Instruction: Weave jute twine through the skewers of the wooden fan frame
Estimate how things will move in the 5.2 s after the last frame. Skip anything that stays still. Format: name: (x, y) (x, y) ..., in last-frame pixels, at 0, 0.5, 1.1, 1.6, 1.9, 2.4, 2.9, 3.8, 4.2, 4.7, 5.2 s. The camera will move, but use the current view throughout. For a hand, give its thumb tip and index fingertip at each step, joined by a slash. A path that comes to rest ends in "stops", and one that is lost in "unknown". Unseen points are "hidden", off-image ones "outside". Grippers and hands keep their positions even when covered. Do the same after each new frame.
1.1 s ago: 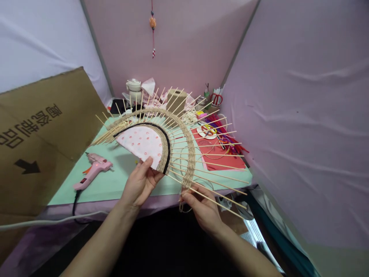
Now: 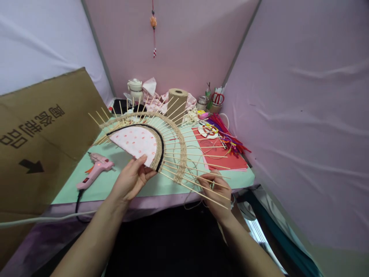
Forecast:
semicircular wooden skewer fan frame: (152, 129) (156, 135) (154, 140) (154, 141) (155, 140) (157, 141) (156, 141) (155, 143) stops
loose jute twine strand: (196, 175) (195, 174) (191, 173) (191, 176) (193, 175) (195, 175) (193, 171) (197, 172) (191, 164) (190, 159) (191, 160)
left hand: (149, 157)/(151, 152) (150, 157)/(154, 152) (175, 178)/(180, 187) (178, 177)/(181, 188) (178, 178)/(179, 187) (177, 179)/(179, 188) (175, 179)/(179, 189) (176, 181)/(180, 192) (178, 185)/(180, 196) (175, 182)/(181, 195) (177, 185)/(180, 195)
right hand: (198, 178)/(200, 180) (197, 178)/(198, 182) (196, 178)/(197, 180) (197, 186)/(198, 187) (213, 195)/(214, 200) (221, 191)/(221, 197) (203, 179)/(204, 186) (241, 171)/(241, 172) (191, 184)/(187, 184) (179, 181)/(182, 183) (179, 183)/(180, 184)

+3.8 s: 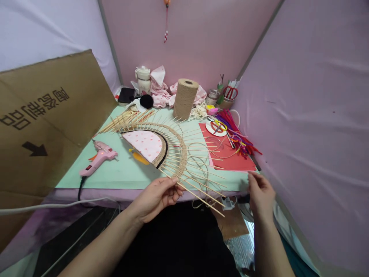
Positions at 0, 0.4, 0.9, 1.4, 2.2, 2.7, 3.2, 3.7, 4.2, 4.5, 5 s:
loose jute twine strand: (201, 169) (196, 162) (195, 156) (196, 157) (197, 171) (197, 169) stops
left hand: (180, 178)/(183, 190) (180, 182)/(182, 193) (178, 178)/(183, 192) (179, 181)/(182, 192) (181, 182)/(180, 192) (181, 181)/(179, 193) (170, 171)/(187, 196) (177, 170)/(180, 170) stops
right hand: (249, 174)/(249, 174) (194, 182)/(191, 182) (182, 178)/(184, 180) (182, 179)/(183, 180) (216, 190)/(210, 188) (183, 179)/(179, 180) (187, 172)/(185, 176) (185, 174)/(185, 177) stops

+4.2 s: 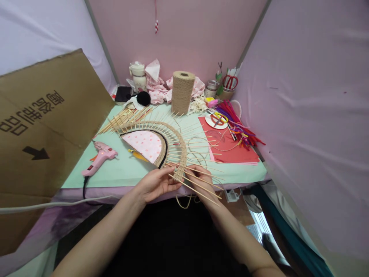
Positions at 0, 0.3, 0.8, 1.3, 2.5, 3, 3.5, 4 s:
semicircular wooden skewer fan frame: (159, 135) (159, 135) (159, 135) (157, 135) (160, 136) (159, 136) (162, 140) (164, 141)
loose jute twine strand: (196, 162) (196, 162) (196, 162) (197, 163) (209, 169) (208, 168) (200, 156) (200, 154)
left hand: (176, 169)/(180, 166) (176, 170)/(179, 167) (177, 169)/(179, 168) (182, 173)/(180, 172) (180, 173)/(179, 172) (179, 173)/(177, 172) (187, 183)/(187, 180) (189, 184)/(191, 185)
right hand: (184, 168)/(184, 173) (184, 170)/(183, 174) (183, 170)/(183, 174) (187, 172)/(190, 176) (225, 192)/(222, 192) (221, 183)/(222, 187) (197, 159)/(199, 164) (195, 157)/(197, 163)

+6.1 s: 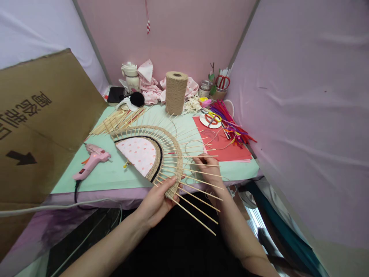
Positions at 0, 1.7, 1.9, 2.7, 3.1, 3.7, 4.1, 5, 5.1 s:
semicircular wooden skewer fan frame: (155, 142) (158, 141) (159, 141) (158, 140) (158, 141) (158, 141) (158, 141) (165, 140) (165, 140)
loose jute twine strand: (195, 156) (195, 149) (195, 149) (195, 149) (198, 157) (203, 159) (200, 157) (202, 153) (202, 153)
left hand: (176, 178)/(182, 177) (180, 181)/(186, 181) (180, 181)/(187, 177) (178, 181)/(177, 165) (176, 183)/(174, 165) (174, 184)/(171, 166) (173, 185)/(170, 167) (180, 190)/(184, 170) (180, 190)/(184, 170)
right hand: (194, 157)/(194, 161) (187, 151)/(186, 154) (189, 151)/(189, 154) (192, 151)/(192, 154) (204, 154)/(203, 156) (228, 158)/(229, 156) (210, 156)/(212, 158) (204, 145)/(201, 141) (207, 146)/(206, 139)

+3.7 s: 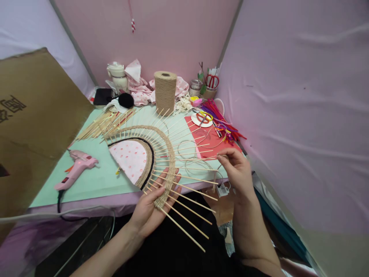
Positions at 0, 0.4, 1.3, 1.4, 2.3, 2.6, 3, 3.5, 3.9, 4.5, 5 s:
semicircular wooden skewer fan frame: (148, 143) (147, 143) (154, 143) (154, 143) (155, 141) (156, 142) (156, 139) (155, 101) (151, 112) (145, 126) (140, 127)
loose jute twine strand: (194, 159) (192, 158) (194, 153) (194, 153) (188, 159) (188, 159) (189, 158) (191, 153) (181, 154) (178, 157) (181, 163)
left hand: (166, 187)/(163, 169) (165, 188)/(162, 170) (172, 193)/(176, 172) (171, 193)/(176, 172) (128, 183)/(164, 172) (153, 172)/(160, 166) (154, 170)/(160, 166) (142, 139)/(151, 136) (133, 148)/(154, 135) (123, 166)/(144, 154) (119, 167)/(138, 154)
right hand: (218, 157)/(220, 155) (202, 156)/(204, 157) (195, 145)/(193, 141) (198, 146)/(197, 139) (184, 155)/(182, 158) (182, 157)/(184, 159) (183, 155)/(185, 154) (182, 127)/(181, 129) (166, 136)/(166, 140) (171, 161)/(179, 165) (190, 180)/(182, 167)

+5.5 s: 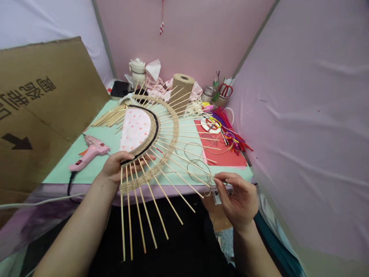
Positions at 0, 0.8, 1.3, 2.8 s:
loose jute twine strand: (198, 166) (196, 160) (189, 157) (189, 155)
right hand: (216, 183)/(226, 182) (174, 145)/(180, 142) (181, 148)/(178, 146) (178, 156)/(177, 153)

